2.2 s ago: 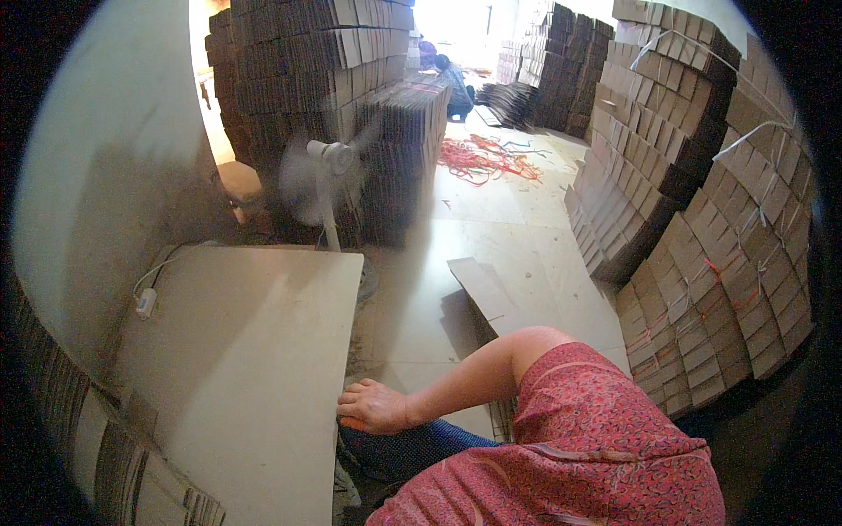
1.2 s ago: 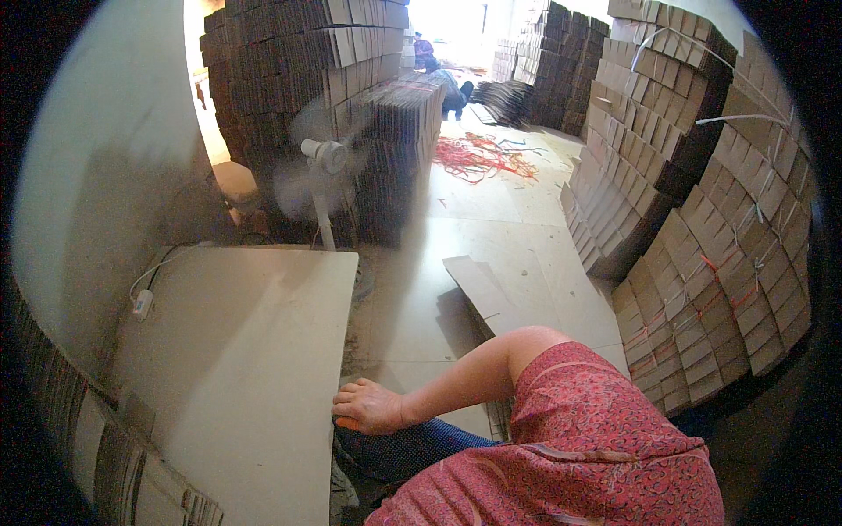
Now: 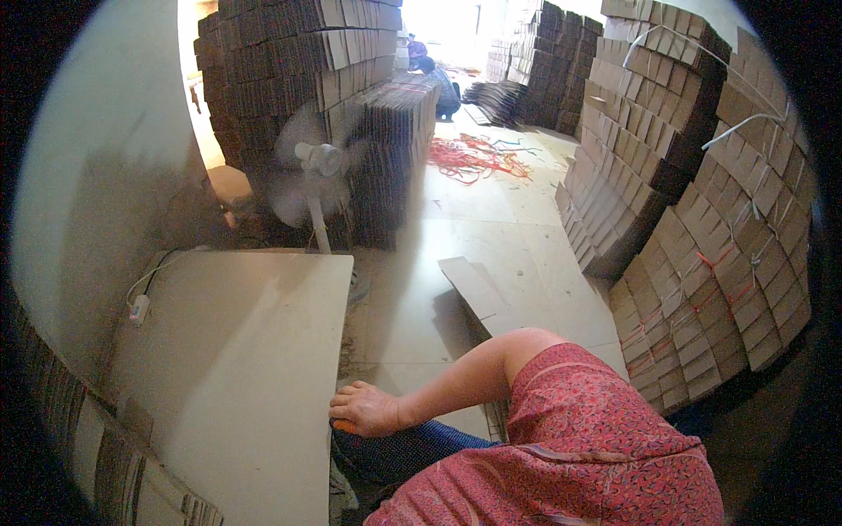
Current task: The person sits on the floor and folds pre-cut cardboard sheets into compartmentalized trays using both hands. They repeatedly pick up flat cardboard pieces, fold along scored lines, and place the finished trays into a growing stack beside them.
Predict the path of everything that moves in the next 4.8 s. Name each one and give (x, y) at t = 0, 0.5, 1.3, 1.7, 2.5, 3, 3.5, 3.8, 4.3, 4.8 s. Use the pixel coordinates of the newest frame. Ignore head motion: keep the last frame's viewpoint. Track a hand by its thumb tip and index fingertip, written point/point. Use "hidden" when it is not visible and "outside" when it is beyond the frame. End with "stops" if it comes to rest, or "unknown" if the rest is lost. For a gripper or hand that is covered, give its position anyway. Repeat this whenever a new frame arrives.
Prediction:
left hand: outside outside outside outside outside outside outside outside outside/(166, 516) (177, 513)/(162, 505)
right hand: (339, 426)/(336, 416) (339, 427)/(339, 417) (534, 33)/(541, 31) (386, 278)/(387, 274) (338, 432)/(339, 418) (336, 431)/(338, 417) (337, 432)/(334, 418) (351, 415)/(346, 404) (352, 414)/(346, 403) (342, 434)/(341, 420)

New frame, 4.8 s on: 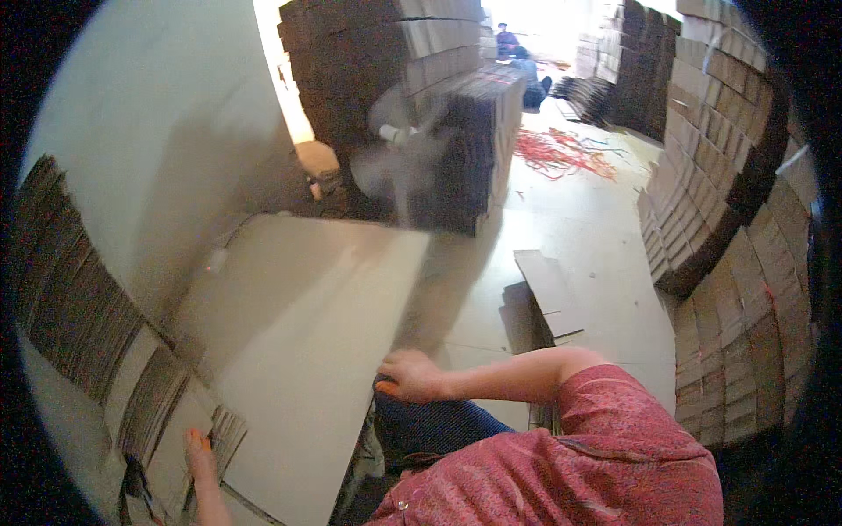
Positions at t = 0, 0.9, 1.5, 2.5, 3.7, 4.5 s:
short slotted cardboard strip: (178, 454) (186, 435) (246, 453) (261, 442) stops
left hand: (206, 432)/(194, 422) (213, 437)/(207, 431) (291, 484)/(288, 465) stops

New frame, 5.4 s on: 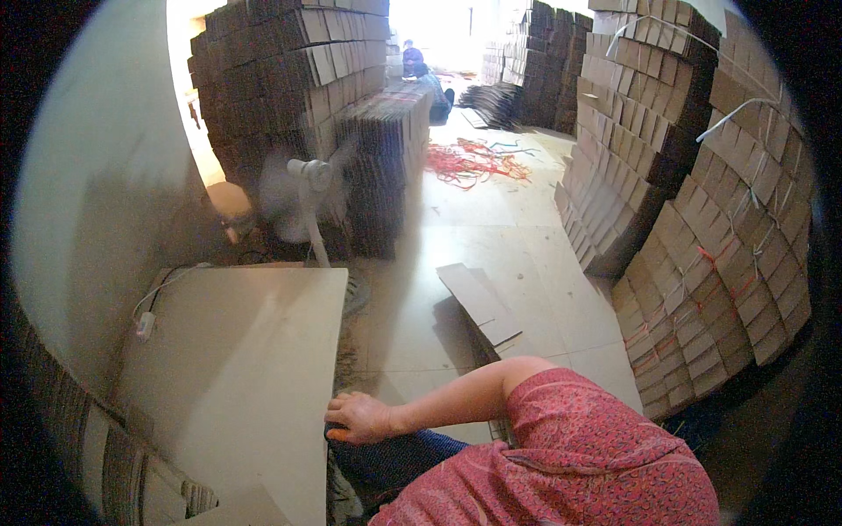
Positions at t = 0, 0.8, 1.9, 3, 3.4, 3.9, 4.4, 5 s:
short slotted cardboard strip: (239, 510) (244, 511) outside (264, 517) outside outside outside outside
right hand: (333, 434)/(334, 421) (336, 435)/(335, 422) (345, 451)/(344, 437) (322, 491)/(311, 488) (313, 510)/(313, 507) (283, 516)/(282, 515) (283, 513)/(279, 508) (289, 519)/(289, 513)

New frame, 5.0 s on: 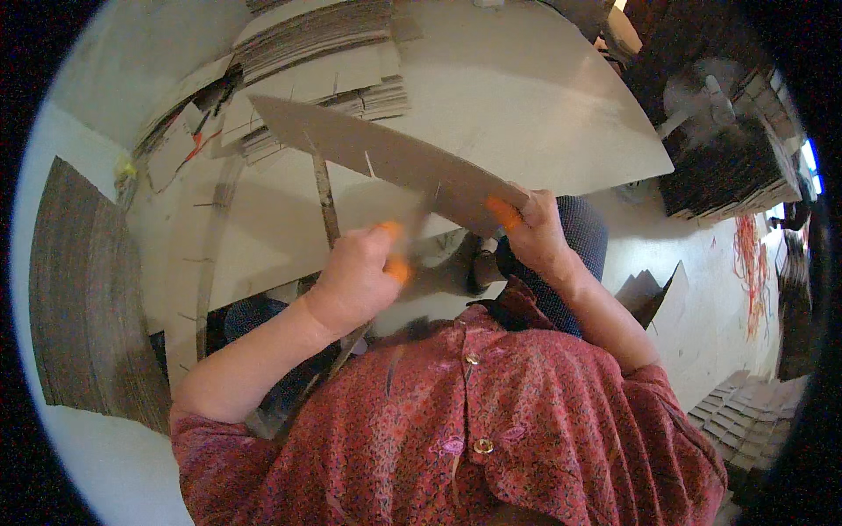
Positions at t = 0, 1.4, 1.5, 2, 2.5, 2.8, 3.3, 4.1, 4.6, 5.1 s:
short slotted cardboard strip: (391, 158) (366, 157) (366, 142) (349, 123) (369, 182) (369, 174) (362, 168) (490, 111) (507, 87) (540, 87)
long slotted cardboard strip: (388, 276) (391, 289) (395, 283) (387, 292) (396, 302) (385, 309) (392, 302) (429, 243) (439, 209) (466, 221)
long slotted cardboard strip: (187, 252) (192, 251) (236, 288) (308, 277) (325, 284) (327, 286) (340, 292) (414, 208) (433, 166) (464, 187)
long slotted cardboard strip: hidden hidden hidden (188, 267) (188, 267) (197, 264) (237, 298) (394, 194) (411, 153) (403, 166)
short slotted cardboard strip: (322, 79) (322, 79) (322, 79) (322, 79) (322, 79) (322, 79) (322, 79) (311, 96) (312, 70) (497, 57)
left hand: (392, 254)/(397, 233) (216, 231)/(215, 234) (240, 221)/(236, 220) (331, 212)/(330, 210) (307, 201)/(296, 188) (220, 237)/(207, 238) (248, 211)/(237, 214) (356, 116)/(338, 88) (339, 61)/(340, 50) (391, 175)/(379, 162)
right hand: (485, 199)/(487, 198) (438, 177)/(421, 153) (455, 181)/(433, 151) (466, 192)/(434, 146) (444, 201)/(414, 165) (431, 194)/(407, 159) (457, 207)/(430, 176) (528, 123)/(515, 104) (526, 71)/(536, 58) (611, 142)/(607, 124)

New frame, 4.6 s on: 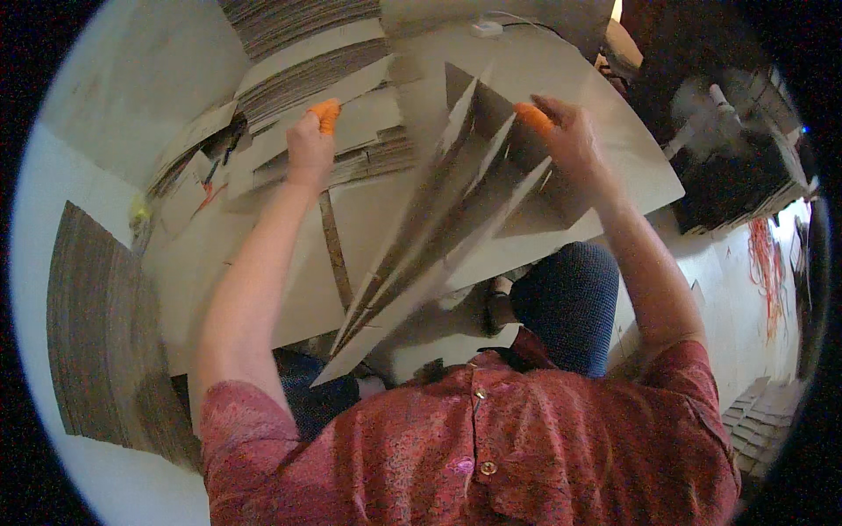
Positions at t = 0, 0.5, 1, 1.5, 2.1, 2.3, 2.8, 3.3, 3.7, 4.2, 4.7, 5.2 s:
short slotted cardboard strip: (507, 131) (541, 130) stops
long slotted cardboard strip: (441, 270) (464, 291) stops
long slotted cardboard strip: (428, 237) (449, 280) (449, 280) (449, 280) (402, 265) (394, 273) (421, 211) stops
long slotted cardboard strip: (408, 217) (399, 234) (352, 250) (350, 251) (351, 235) (351, 235) (351, 251) (474, 187) stops
short slotted cardboard strip: (313, 116) (511, 99) (476, 138) (464, 169) (462, 172) (460, 175) (466, 180) (440, 177) (452, 154) stops
left hand: (334, 114)/(334, 102) (390, 237)/(379, 223) (344, 260)/(336, 253) (338, 259)/(330, 251) (434, 212)/(417, 206) (438, 210)/(422, 208) (387, 182)/(372, 183) (335, 166)/(324, 136) (323, 143)/(319, 143) (303, 143)/(306, 136) (301, 136)/(307, 136) (299, 148)/(306, 145)
right hand: (524, 113)/(535, 95) (617, 187)/(611, 167) (599, 197)/(591, 187) (574, 221)/(567, 212) (563, 236)/(561, 230) (562, 246)/(560, 236) (585, 253)/(572, 208) (544, 207)/(534, 173) (564, 191)/(553, 155) unknown

